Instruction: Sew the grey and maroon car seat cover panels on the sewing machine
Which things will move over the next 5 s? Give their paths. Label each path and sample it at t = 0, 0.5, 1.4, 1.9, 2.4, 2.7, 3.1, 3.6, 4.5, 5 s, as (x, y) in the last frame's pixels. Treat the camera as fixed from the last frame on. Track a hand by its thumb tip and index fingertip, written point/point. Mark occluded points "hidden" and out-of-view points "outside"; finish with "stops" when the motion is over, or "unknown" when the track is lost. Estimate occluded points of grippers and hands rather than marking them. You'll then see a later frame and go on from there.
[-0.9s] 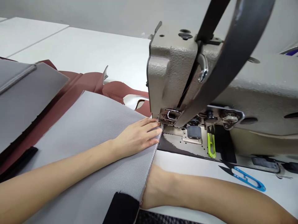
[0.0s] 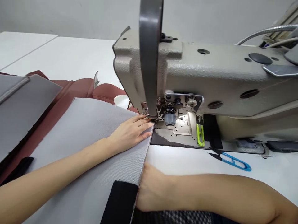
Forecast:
grey and maroon car seat cover panels: (77, 134) (83, 139) (90, 141) (90, 140) (87, 141) (90, 139) (88, 139) (88, 137) (75, 146) (50, 163)
left hand: (150, 132)/(152, 126) (144, 161)/(151, 147) (146, 147)/(154, 140) (137, 143)/(152, 142) (138, 139)/(154, 139) (141, 137)/(155, 137) (146, 138)/(156, 135) (147, 131)/(156, 130) (152, 138)/(156, 132) unknown
right hand: (131, 194)/(132, 198) (128, 194)/(125, 192) (143, 186)/(141, 184) (144, 191)/(144, 192) (148, 199)/(149, 196) (146, 189)/(147, 190) (142, 186)/(145, 186) (142, 178)/(145, 175) (142, 176)/(141, 175) (144, 178)/(149, 180)

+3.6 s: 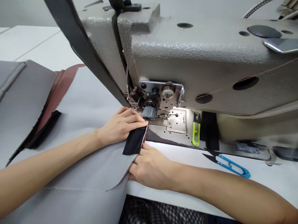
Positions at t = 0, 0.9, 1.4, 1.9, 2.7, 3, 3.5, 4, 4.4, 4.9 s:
grey and maroon car seat cover panels: (72, 128) (61, 136) (40, 150) (44, 151) (61, 125) (61, 126) (63, 129) (69, 124) (67, 127) (62, 128)
left hand: (137, 126)/(148, 126) (142, 134)/(148, 127) unknown
right hand: (129, 173)/(132, 170) (130, 170)/(129, 170) (132, 172)/(137, 174) (119, 180)/(124, 177) (169, 117)/(169, 122) (169, 117)/(169, 124) (169, 116)/(168, 122) (172, 118)/(166, 119) (169, 124)/(162, 119) (160, 131)/(151, 130)

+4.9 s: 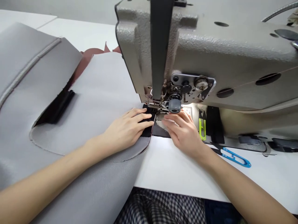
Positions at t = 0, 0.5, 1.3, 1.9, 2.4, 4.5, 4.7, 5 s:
grey and maroon car seat cover panels: (74, 121) (75, 123) (73, 122) (72, 128) (78, 126) (35, 128) (31, 122) (51, 114)
left hand: (144, 126)/(153, 123) (146, 123)/(154, 120) (154, 131)/(156, 117) (145, 125)/(153, 127) (147, 130)/(151, 136) unknown
right hand: (170, 126)/(161, 124) (169, 129)/(159, 130) (169, 127)/(160, 129) (158, 132)/(150, 131) (156, 141)/(149, 140) (138, 164)/(137, 152) (145, 166)/(155, 164) (148, 152)/(139, 145)

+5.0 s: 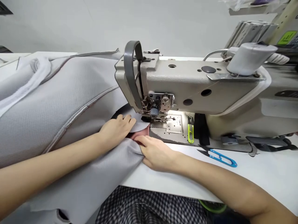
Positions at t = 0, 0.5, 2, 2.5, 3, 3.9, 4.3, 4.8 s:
grey and maroon car seat cover panels: (72, 124) (82, 118) (75, 127) (1, 155) (81, 122) (78, 124) (83, 122) (86, 115)
left hand: (123, 124)/(126, 125) (136, 128)/(146, 125) (142, 126)/(144, 129) unknown
right hand: (142, 155)/(135, 149) (144, 156)/(139, 151) (143, 147)/(140, 140) (110, 160)/(99, 158) (124, 199)/(122, 190) (128, 191)/(124, 186) (130, 191)/(128, 186) (143, 155)/(136, 146)

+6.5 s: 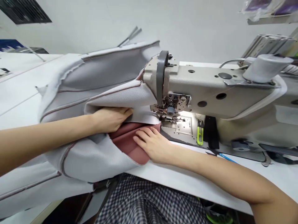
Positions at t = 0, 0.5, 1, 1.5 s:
grey and maroon car seat cover panels: (91, 115) (97, 112) (109, 110) (110, 114)
left hand: (119, 118)/(126, 118) (140, 132)/(147, 126) (148, 123)/(155, 122) (152, 125)/(154, 127)
right hand: (143, 148)/(134, 140) (144, 152)/(142, 142) stops

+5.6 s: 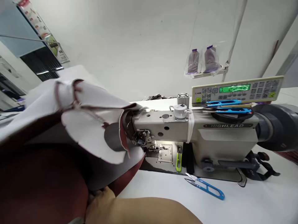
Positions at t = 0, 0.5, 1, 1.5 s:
grey and maroon car seat cover panels: (65, 146) (57, 147) (61, 140) (81, 139)
right hand: (88, 220)/(88, 216) (80, 219)/(77, 204) outside/(82, 220) outside/(81, 220)

